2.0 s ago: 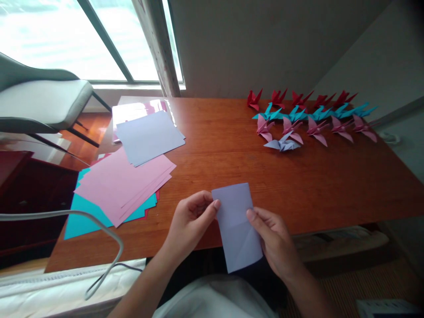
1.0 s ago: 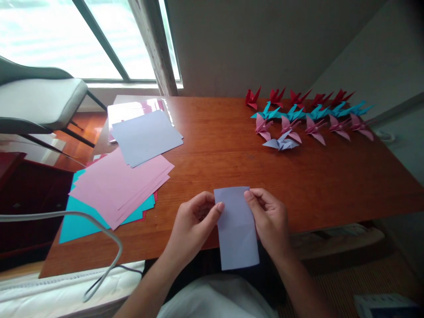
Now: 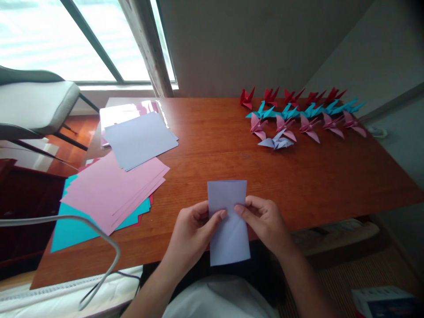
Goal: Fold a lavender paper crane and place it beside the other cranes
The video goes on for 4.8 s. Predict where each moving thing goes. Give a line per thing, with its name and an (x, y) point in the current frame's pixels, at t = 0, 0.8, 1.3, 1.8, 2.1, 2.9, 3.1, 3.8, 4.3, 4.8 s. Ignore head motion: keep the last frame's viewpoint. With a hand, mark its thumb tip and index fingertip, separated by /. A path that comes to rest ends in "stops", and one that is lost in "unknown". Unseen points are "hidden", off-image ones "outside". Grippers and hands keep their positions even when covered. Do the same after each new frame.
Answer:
creased lavender origami paper: (229, 223) (232, 224) (225, 213) (219, 196) (222, 190) (217, 192) (224, 195) (237, 200) (237, 194) (236, 200)
left hand: (229, 214)/(230, 216) (232, 216)/(230, 223) (225, 205)/(222, 213) (215, 191)/(214, 196) (212, 187)/(213, 193) (216, 194)/(207, 207) (222, 208)/(217, 216) (211, 191)/(204, 205) (212, 196)/(212, 197) (216, 202)/(211, 187)
right hand: (235, 206)/(234, 216) (240, 184)/(237, 191) (236, 188)/(234, 197) (232, 202)/(234, 217) (238, 199)/(236, 211) (237, 201)/(244, 178) (221, 206)/(231, 179) (257, 191)/(251, 197) (258, 194)/(251, 191) (256, 204)/(253, 204)

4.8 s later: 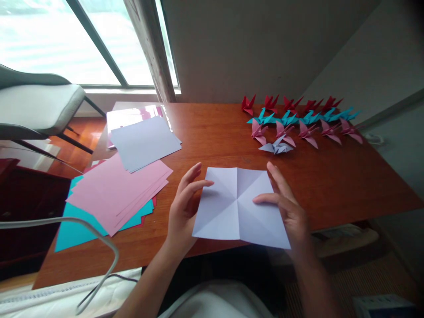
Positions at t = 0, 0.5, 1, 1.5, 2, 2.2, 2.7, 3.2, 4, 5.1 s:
creased lavender origami paper: (238, 202) (234, 199) (233, 197) (232, 198) (233, 196) (233, 198) (234, 205) (227, 204) (227, 203) (228, 197)
left hand: (218, 204)/(214, 189) (214, 199)/(212, 190) (213, 197)/(214, 192) (205, 194)/(213, 194) (210, 189)/(201, 174) (210, 192)/(208, 181) (213, 193)/(207, 173) (208, 186)/(214, 172) (214, 193)/(221, 179) (213, 191)/(218, 177)
right hand: (258, 206)/(255, 206) (265, 195)/(266, 174) (258, 199)/(256, 183) (263, 196)/(255, 189) (266, 198)/(258, 189) (269, 196)/(261, 185) (263, 196)/(266, 177) (246, 185)/(247, 178) (239, 182)/(244, 183) (252, 183)/(250, 180)

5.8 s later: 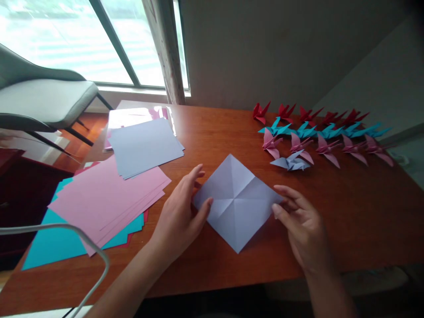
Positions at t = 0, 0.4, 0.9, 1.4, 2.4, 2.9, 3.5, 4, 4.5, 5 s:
creased lavender origami paper: (234, 201) (243, 214) (242, 212) (231, 224) (233, 216) (233, 217) (238, 220) (237, 218) (230, 219) (223, 200)
left hand: (209, 198)/(205, 169) (217, 203)/(216, 203) (215, 203)/(214, 199) (210, 192)/(217, 190) (216, 203)/(216, 202) (212, 201)/(222, 185) (216, 223)/(222, 227) (214, 212)/(213, 208) (219, 220)/(225, 222) (179, 185)/(189, 169)
right hand: (273, 205)/(277, 188) (284, 213)/(284, 192) (267, 214)/(257, 205) (250, 231)/(241, 228) (260, 222)/(252, 217) (252, 223)/(244, 222) (252, 222)/(253, 231) (251, 223)/(261, 215) (241, 225)/(238, 219) (275, 206)/(271, 187)

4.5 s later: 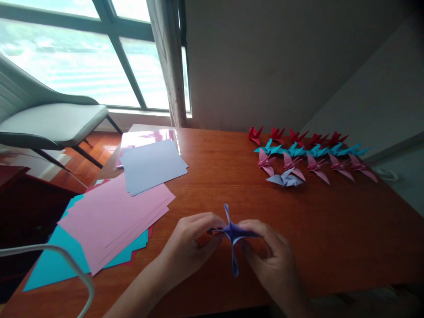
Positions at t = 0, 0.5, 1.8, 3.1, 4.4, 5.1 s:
creased lavender origami paper: (233, 232) (226, 215) (233, 240) (232, 237) (228, 246) (228, 246)
left hand: (222, 234)/(228, 236) (186, 200)/(194, 185) (210, 231)/(221, 220) (225, 224)/(220, 196) (223, 219)/(220, 194) (223, 219)/(220, 194)
right hand: (242, 239)/(240, 232) (274, 221)/(269, 203) (252, 222)/(256, 205) (250, 222)/(251, 212) (251, 241)/(231, 229) (247, 242)/(229, 233)

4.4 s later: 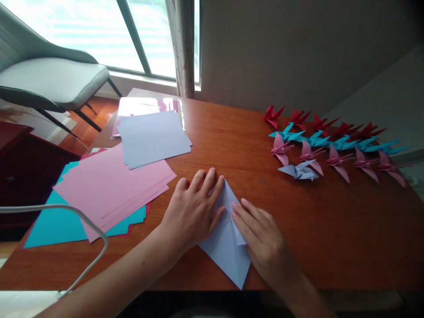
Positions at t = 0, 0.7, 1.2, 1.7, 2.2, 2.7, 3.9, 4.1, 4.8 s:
left hand: (224, 205)/(223, 178) (224, 204)/(224, 178) (224, 204)/(224, 177) (223, 222)/(230, 205) (223, 222)/(232, 203) (223, 223)/(232, 207) (223, 225)/(228, 212) (226, 226)/(228, 214) (225, 227)/(230, 215)
right hand: (251, 230)/(231, 216) (247, 231)/(229, 219) (247, 231)/(228, 219) (246, 232)/(228, 219) (246, 232)/(229, 220) (247, 231)/(230, 220) (238, 193)/(237, 191) (229, 184)/(232, 184) (234, 187)/(241, 193)

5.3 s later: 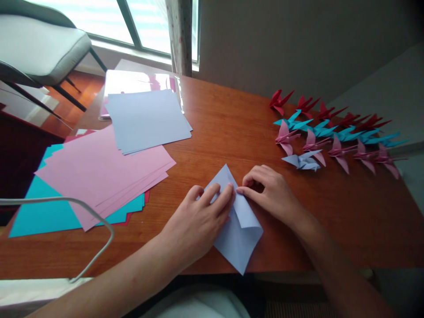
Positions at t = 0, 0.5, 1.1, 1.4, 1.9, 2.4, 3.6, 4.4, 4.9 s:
creased lavender origami paper: (234, 218) (234, 219) (232, 217) (234, 220) (234, 219) (234, 219) (232, 216) (231, 211) (225, 207)
left hand: (226, 215)/(231, 200) (228, 216)/(231, 202) (229, 216)/(233, 197) (228, 216)/(231, 203) (228, 214)/(232, 200) (229, 214)/(236, 195) (224, 211)/(229, 200) (219, 205)/(223, 187) (213, 198)/(218, 180)
right hand: (238, 187)/(246, 190) (225, 158)/(233, 163) (240, 190)/(246, 186) (235, 180)/(241, 181) (224, 159)/(230, 161) (238, 192)/(246, 185) (220, 157)/(233, 165) (260, 190)/(257, 182) (241, 196)/(230, 184)

